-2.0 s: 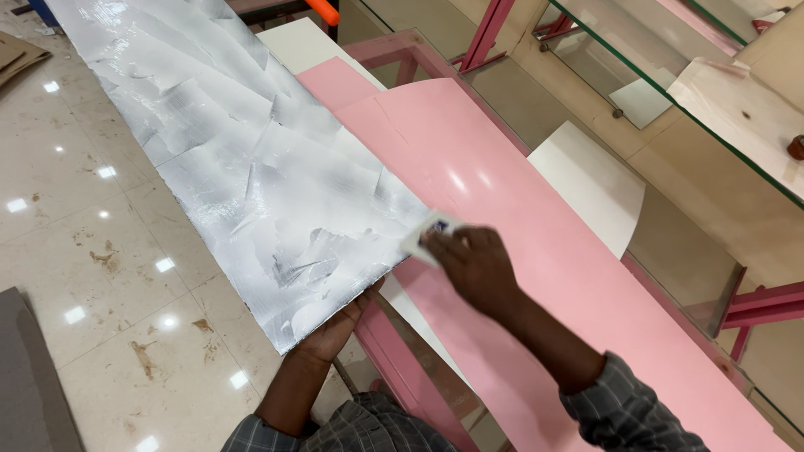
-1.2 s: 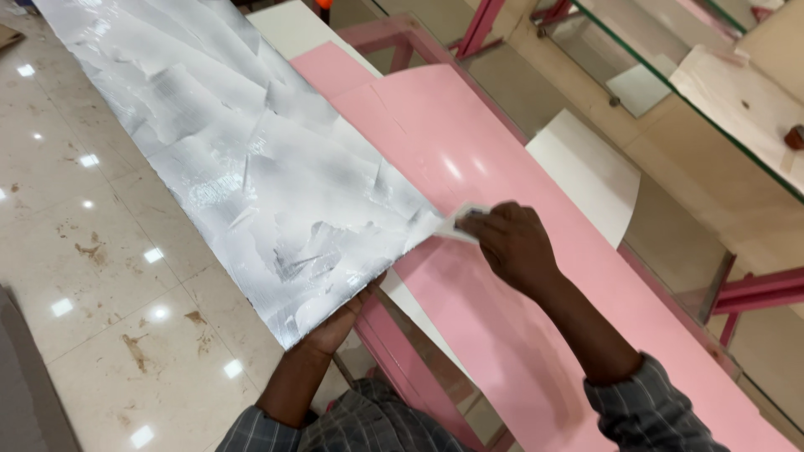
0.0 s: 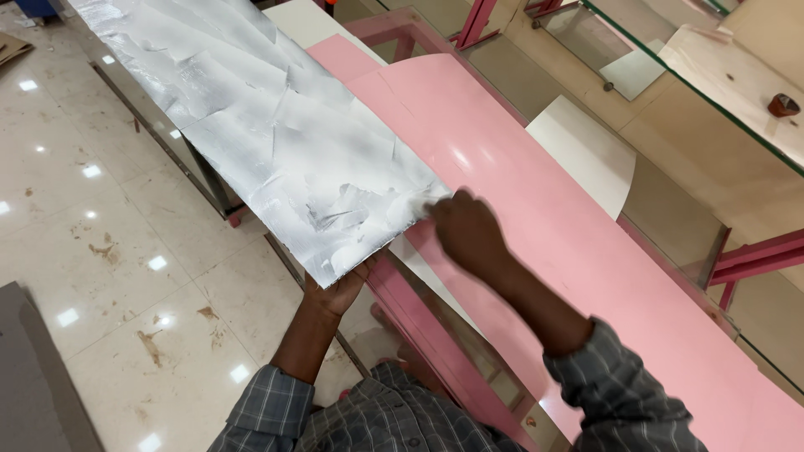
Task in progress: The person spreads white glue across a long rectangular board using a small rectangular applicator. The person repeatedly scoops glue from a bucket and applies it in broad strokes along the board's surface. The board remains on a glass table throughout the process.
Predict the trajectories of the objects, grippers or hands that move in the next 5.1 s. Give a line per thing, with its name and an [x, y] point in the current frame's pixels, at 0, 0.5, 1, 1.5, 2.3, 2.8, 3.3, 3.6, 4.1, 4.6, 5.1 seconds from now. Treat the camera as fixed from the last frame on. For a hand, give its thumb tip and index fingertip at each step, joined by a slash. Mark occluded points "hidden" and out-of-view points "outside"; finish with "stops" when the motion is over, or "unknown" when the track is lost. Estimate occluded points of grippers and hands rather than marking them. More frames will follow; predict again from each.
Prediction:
small white glue applicator card with blue logo: [426, 207] [400, 194] [350, 193] [341, 234] [328, 193] [299, 202] [366, 176] [354, 117] [248, 39] [276, 57] [261, 36]
long glue-coated laminate board: [232, 88] [217, 52] [200, 36] [186, 31] [173, 17] outside outside outside outside outside outside
left hand: [327, 232]/[352, 216] [327, 222]/[353, 216] [333, 221]/[347, 220] [325, 228]/[336, 228] [292, 225]/[312, 229] [291, 218]/[318, 226] [179, 154]/[235, 171] [100, 83]/[178, 113] [118, 65]/[154, 112] outside outside
right hand: [441, 221]/[427, 204] [414, 210]/[402, 195] [361, 211]/[358, 195] [350, 254]/[337, 224] [340, 214]/[328, 192] [299, 242]/[303, 207] [365, 161]/[378, 177] [355, 130]/[363, 137] [247, 39]/[259, 41] [282, 40]/[289, 59] [268, 23]/[275, 39]

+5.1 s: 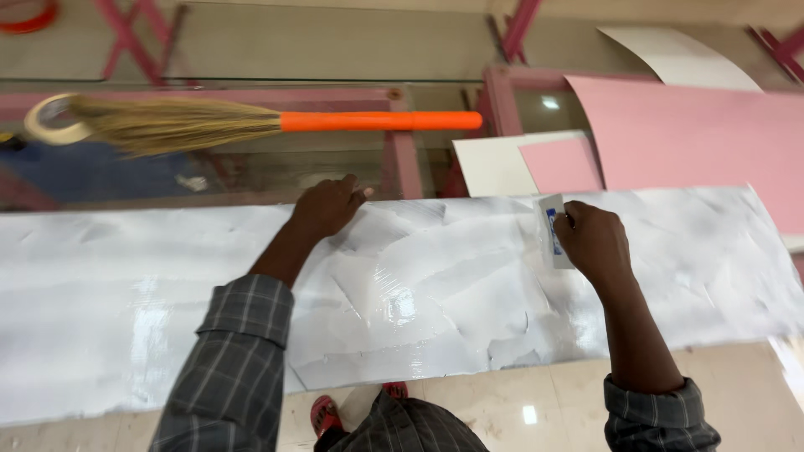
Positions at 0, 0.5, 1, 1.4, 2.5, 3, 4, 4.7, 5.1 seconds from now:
small white glue applicator card with blue logo: [554, 231] [558, 233] [451, 184] [548, 203] hidden [525, 159] hidden hidden hidden
long glue-coated laminate board: [308, 295] [346, 296] [352, 300] [371, 294] [380, 289] [361, 290] [352, 280] [360, 279] [341, 289]
left hand: [367, 193]/[352, 190] [411, 186]/[403, 184] [429, 174]/[422, 183] [465, 172]/[454, 170] [446, 102]/[456, 130] [429, 112]/[436, 148] [408, 94]/[424, 125] [414, 95]/[429, 128] [390, 108]/[410, 137]
right hand: [560, 217]/[564, 220] [564, 222]/[569, 224] [462, 198]/[464, 200] [550, 212]/[554, 217] [559, 169]/[558, 170] [529, 172]/[528, 178] [490, 152]/[497, 156] [465, 159]/[467, 161] [435, 157]/[437, 160]

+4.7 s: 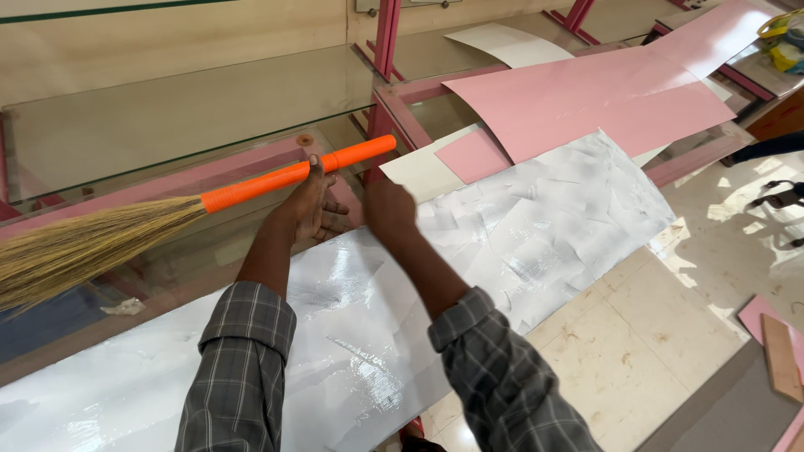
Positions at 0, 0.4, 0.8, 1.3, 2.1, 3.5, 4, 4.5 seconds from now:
small white glue applicator card with blue logo: hidden hidden [413, 224] [443, 274] [553, 322] [349, 344] [291, 300] outside
long glue-coated laminate board: [314, 352] [296, 371] [196, 420] [147, 389] stops
left hand: [310, 155]/[332, 179] [289, 173]/[315, 193] [301, 192]/[305, 209] [198, 228]/[202, 224] outside/[387, 428] outside outside outside
right hand: [377, 197]/[380, 198] [351, 205]/[352, 207] [427, 208]/[430, 214] [466, 276]/[457, 265] [558, 338]/[566, 337] [355, 363]/[357, 351] [296, 314]/[296, 309] outside

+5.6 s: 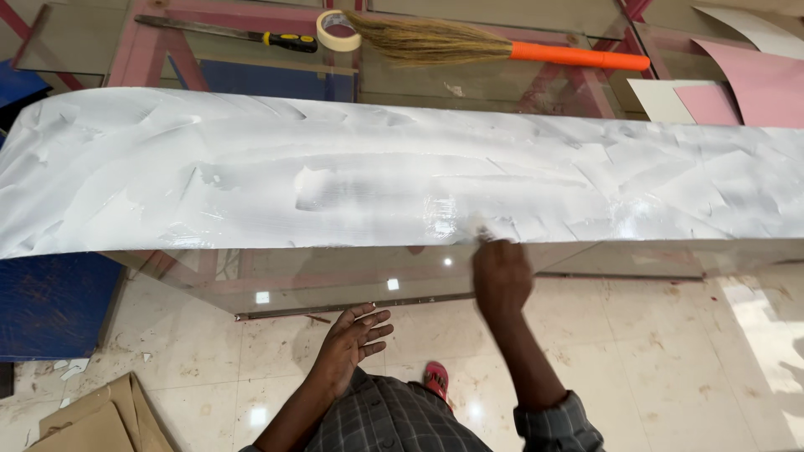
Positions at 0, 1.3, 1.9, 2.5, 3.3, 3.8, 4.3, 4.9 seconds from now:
small white glue applicator card with blue logo: [481, 231] [190, 236] [0, 261] outside [65, 237] outside outside outside
left hand: [368, 318]/[374, 307] [120, 363]/[134, 344] outside outside outside outside outside outside
right hand: [479, 241]/[482, 249] [200, 225]/[207, 215] [2, 271]/outside outside [60, 265]/[52, 250] outside outside outside

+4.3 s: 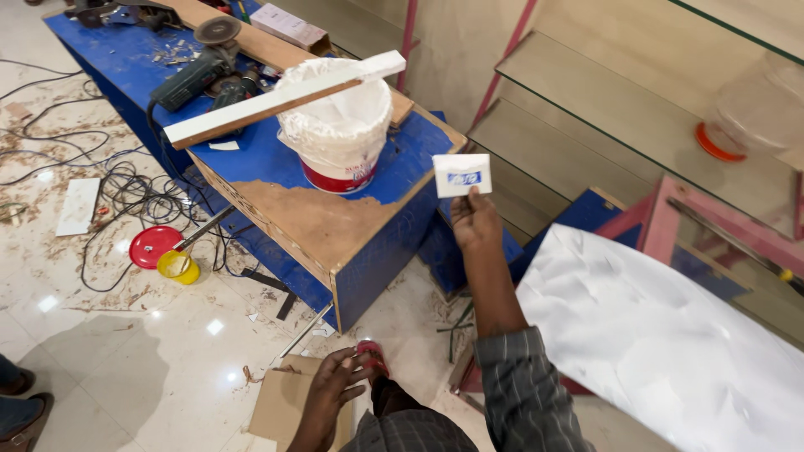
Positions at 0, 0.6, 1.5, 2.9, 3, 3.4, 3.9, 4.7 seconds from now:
small white glue applicator card with blue logo: [462, 176] [427, 130] [416, 119] hidden hidden hidden hidden hidden
left hand: [346, 361]/[356, 352] [327, 288]/[328, 286] [300, 223]/[340, 217] outside outside outside outside outside
right hand: [474, 187]/[471, 183] [431, 136]/[430, 133] [426, 139]/[419, 145] outside outside outside outside outside

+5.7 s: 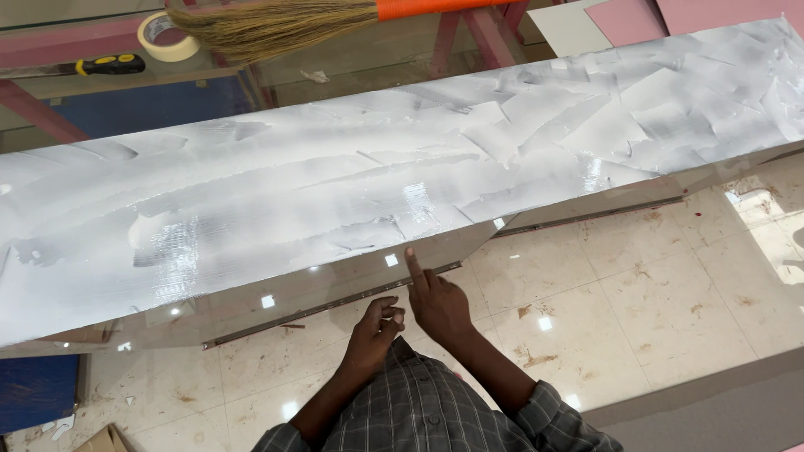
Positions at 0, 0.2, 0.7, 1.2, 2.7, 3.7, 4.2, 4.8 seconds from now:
left hand: [400, 313]/[399, 298] [396, 288]/[424, 285] [602, 321]/[608, 297] outside/[795, 330] outside outside/[803, 189] outside outside
right hand: [410, 289]/[409, 251] [441, 288]/[447, 260] [626, 305]/[614, 329] [766, 363]/[744, 338] outside outside outside outside

